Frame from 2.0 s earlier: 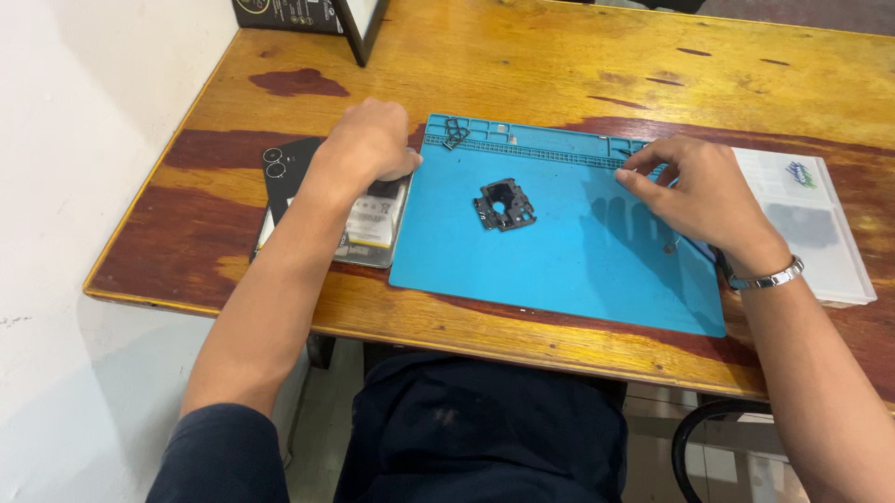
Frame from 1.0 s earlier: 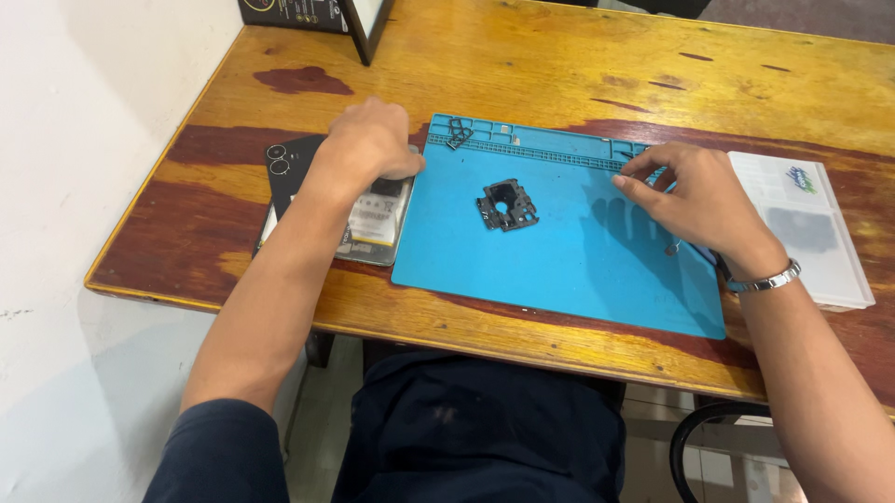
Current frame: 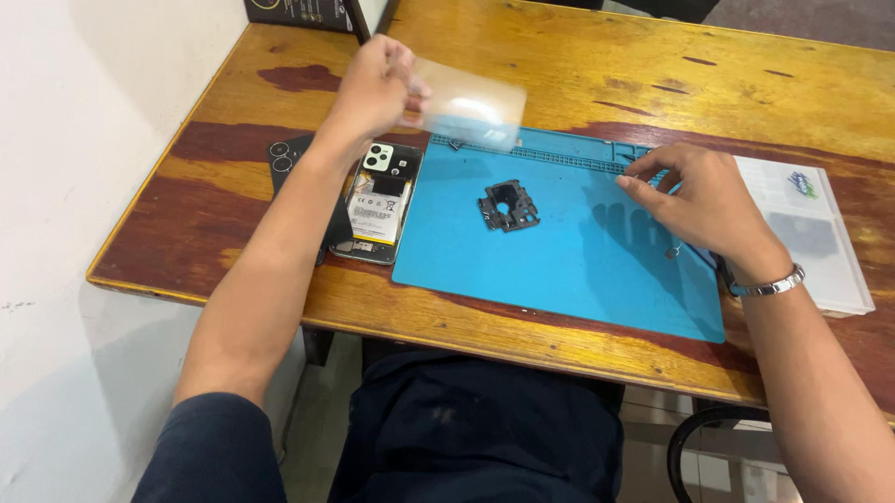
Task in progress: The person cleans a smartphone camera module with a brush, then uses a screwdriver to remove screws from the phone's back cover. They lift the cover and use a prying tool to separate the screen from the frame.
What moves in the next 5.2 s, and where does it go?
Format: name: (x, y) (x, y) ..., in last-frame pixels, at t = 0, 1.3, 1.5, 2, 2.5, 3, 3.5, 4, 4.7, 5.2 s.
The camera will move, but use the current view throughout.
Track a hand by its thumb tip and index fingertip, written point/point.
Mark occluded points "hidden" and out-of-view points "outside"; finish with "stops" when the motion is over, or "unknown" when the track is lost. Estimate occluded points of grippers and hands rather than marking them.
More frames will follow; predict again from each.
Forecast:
clear plastic phone cover: (467, 105) (482, 116) stops
open phone with exposed battery and pale camera block: (376, 203) (374, 208) (371, 206) (402, 180) (482, 214) (478, 226) (483, 236) stops
black camera module frame: (508, 205) (508, 205) (508, 205) (508, 205) (548, 197) (551, 201) (556, 203) (541, 135) (530, 154) (532, 161)
small black cleaning brush: hidden hidden hidden (719, 217) (719, 217) (719, 217) (730, 207) (652, 125) (619, 132) (617, 147)
black phone back cover with white sticker: (295, 182) (331, 206) (299, 198) stops
left hand: (409, 52)/(414, 61) (398, 195)/(380, 146) (392, 186)/(376, 153) (424, 116)/(421, 135) (491, 137)/(494, 165) (501, 166)/(501, 168) (554, 212)/(556, 158) (544, 131)/(551, 106) (538, 153)/(549, 133) (537, 166)/(551, 152)
right hand: (622, 187)/(633, 179) (620, 186)/(631, 178) (619, 189)/(628, 181) (512, 253)/(556, 197) (570, 207)/(569, 175) (700, 180)/(734, 174) (682, 197)/(712, 191) (619, 144)/(629, 131) (606, 144)/(616, 150) (588, 160)/(621, 159)

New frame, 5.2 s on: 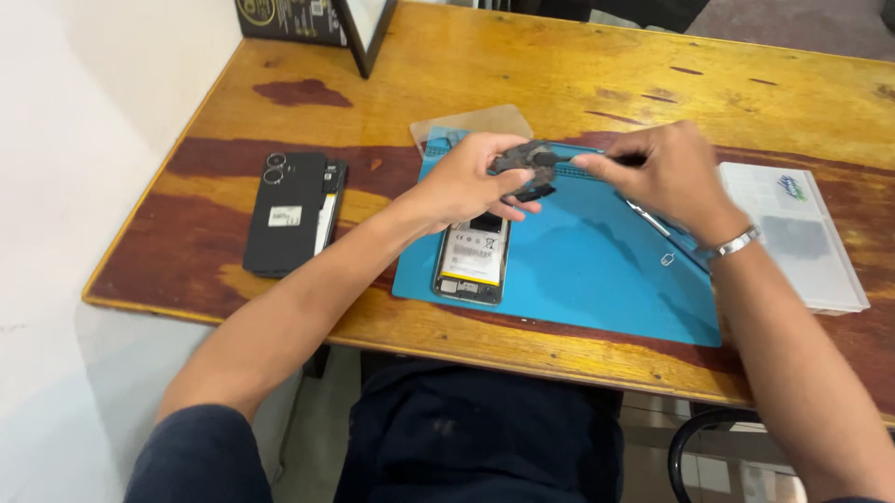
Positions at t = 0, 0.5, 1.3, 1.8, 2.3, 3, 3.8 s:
black camera module frame: (524, 169) (516, 175) (525, 154) (513, 146) (518, 140) (531, 158) (524, 168)
small black cleaning brush: (598, 159) (670, 132) (591, 168) (559, 196) (575, 182) (606, 164) (606, 161)
left hand: (529, 174)/(543, 159) (522, 175)/(535, 171) (496, 112)/(552, 144) (493, 107)/(547, 121) (481, 103)/(542, 110) (500, 116)/(563, 121) (502, 114)/(564, 143)
right hand: (580, 167)/(612, 165) (607, 149)/(639, 149) (563, 165)/(593, 188) (542, 189)/(572, 206) (558, 183)/(589, 188) (564, 167)/(588, 150) (559, 184)/(592, 177)

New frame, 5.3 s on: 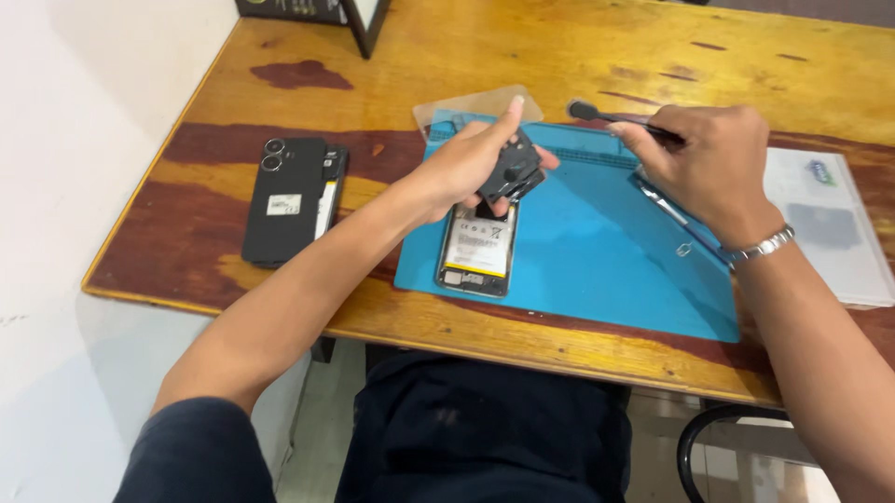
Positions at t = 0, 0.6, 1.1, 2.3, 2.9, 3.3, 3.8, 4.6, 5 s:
black camera module frame: (513, 168) (523, 150) (509, 119) (522, 138) (533, 159) (547, 207) (547, 203) (560, 211) (562, 208)
small black cleaning brush: (640, 123) (648, 112) (620, 116) (604, 144) (623, 151) (652, 197) (641, 186) (623, 180) (629, 179)
left hand: (523, 95)/(556, 165) (506, 87)/(570, 133) (487, 87)/(508, 100) (506, 104)/(538, 110) (543, 195)/(567, 137) (552, 231)/(567, 180) (547, 233)/(546, 181) (548, 244)/(558, 222) (556, 252)/(554, 221)
right hand: (600, 136)/(629, 134) (628, 111)/(662, 136) (612, 103)/(633, 149) (595, 146)/(639, 180) (611, 151)/(649, 176) (651, 200)/(695, 196) (660, 198)/(643, 184) (632, 190)/(613, 174) (634, 192)/(622, 177)

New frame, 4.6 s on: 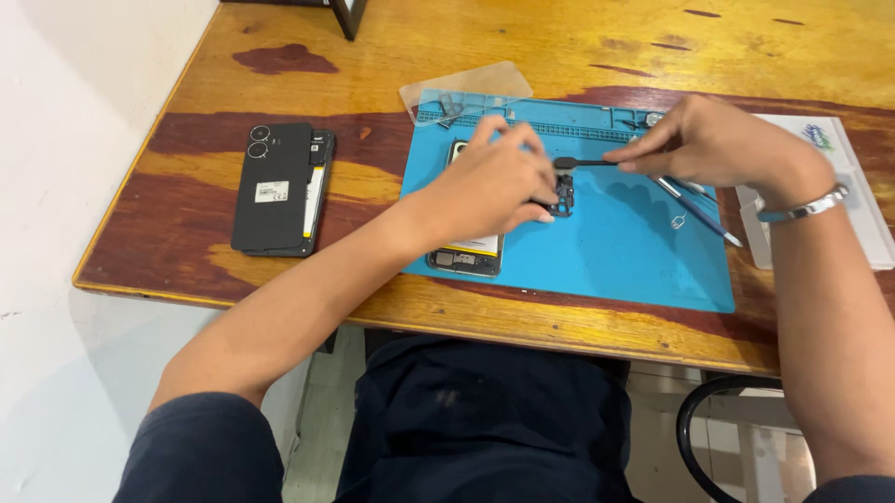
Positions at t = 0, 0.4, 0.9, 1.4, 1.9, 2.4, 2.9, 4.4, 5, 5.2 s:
small black cleaning brush: (620, 163) (626, 162) (619, 166) (629, 157) (646, 145) (599, 182) (611, 169) (630, 186) (618, 179) (645, 170)
left hand: (546, 230)/(555, 207) (554, 238)/(551, 207) (550, 208)/(542, 208) (538, 220)/(545, 213) (539, 225)/(539, 219) (542, 224)/(543, 214) (541, 223)/(540, 210) (530, 216)/(532, 212) (529, 221)/(531, 215) (528, 220)/(538, 211)
right hand: (629, 173)/(610, 157) (631, 175)/(618, 160) (629, 176)/(631, 165) (620, 158)/(649, 166) (630, 152)/(660, 156) (592, 177)/(623, 191) (604, 175)/(641, 187) (626, 191)/(671, 196) (618, 173)/(647, 183) (637, 177)/(679, 174)

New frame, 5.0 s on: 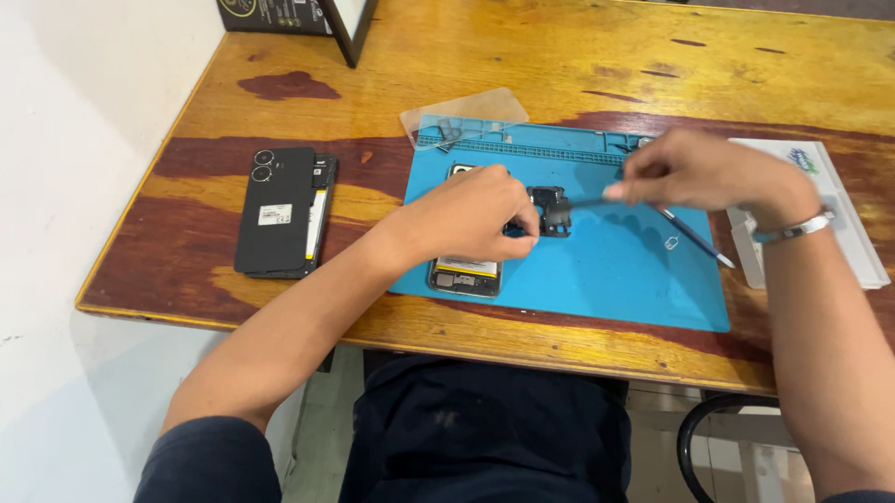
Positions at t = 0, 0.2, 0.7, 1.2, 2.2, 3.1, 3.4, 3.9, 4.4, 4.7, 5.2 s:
small black cleaning brush: (613, 200) (638, 191) (625, 172) (596, 192) (633, 179) (603, 219) (606, 202) (610, 208) (625, 210) (615, 209) (630, 203)
left hand: (527, 242)/(528, 236) (525, 241)/(535, 232) (531, 254)/(539, 243) (531, 264)/(540, 247) (535, 248)/(535, 238) (535, 245)/(536, 242) (529, 246)/(529, 241) (536, 251)/(527, 243) (529, 252)/(524, 245) (523, 227)/(531, 211) (516, 230)/(529, 208)
right hand: (612, 195)/(641, 204) (631, 198)/(672, 195) (621, 173)/(664, 182) (589, 187)/(636, 195) (631, 184)/(670, 189) (592, 218)/(650, 215) (598, 202)/(649, 209) (606, 210)/(660, 210) (612, 212)/(664, 213) (606, 212)/(660, 213) (618, 203)/(675, 204)

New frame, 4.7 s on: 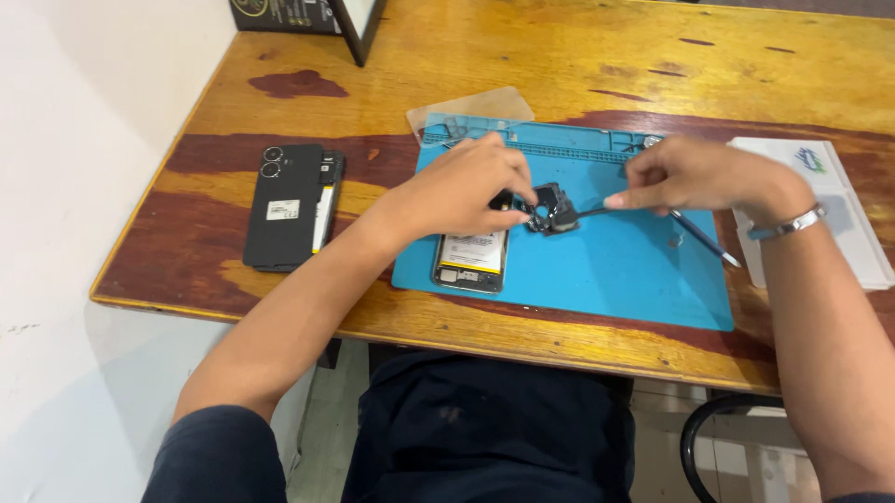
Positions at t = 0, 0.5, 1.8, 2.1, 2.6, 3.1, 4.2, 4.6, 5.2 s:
black camera module frame: (547, 208) (558, 200) (559, 196) (555, 198) (551, 198) (557, 201) (557, 197) (555, 200) (569, 212)
small black cleaning brush: (617, 205) (632, 199) (615, 190) (635, 187) (638, 190) (638, 176) (662, 187) (637, 178) (630, 177)
left hand: (524, 222)/(533, 206) (518, 225)/(531, 204) (530, 242)/(542, 213) (526, 236)/(531, 213) (526, 227)/(543, 186) (531, 234)/(538, 212) (551, 219)/(546, 177) (547, 217)/(553, 167) (551, 219)/(545, 181)
right hand: (608, 209)/(661, 210) (620, 200)/(677, 201) (612, 186)/(662, 192) (626, 187)/(676, 192) (629, 193)/(678, 200) (638, 184)/(683, 188) (650, 186)/(699, 195) (630, 173)/(669, 190) (613, 181)/(665, 193)

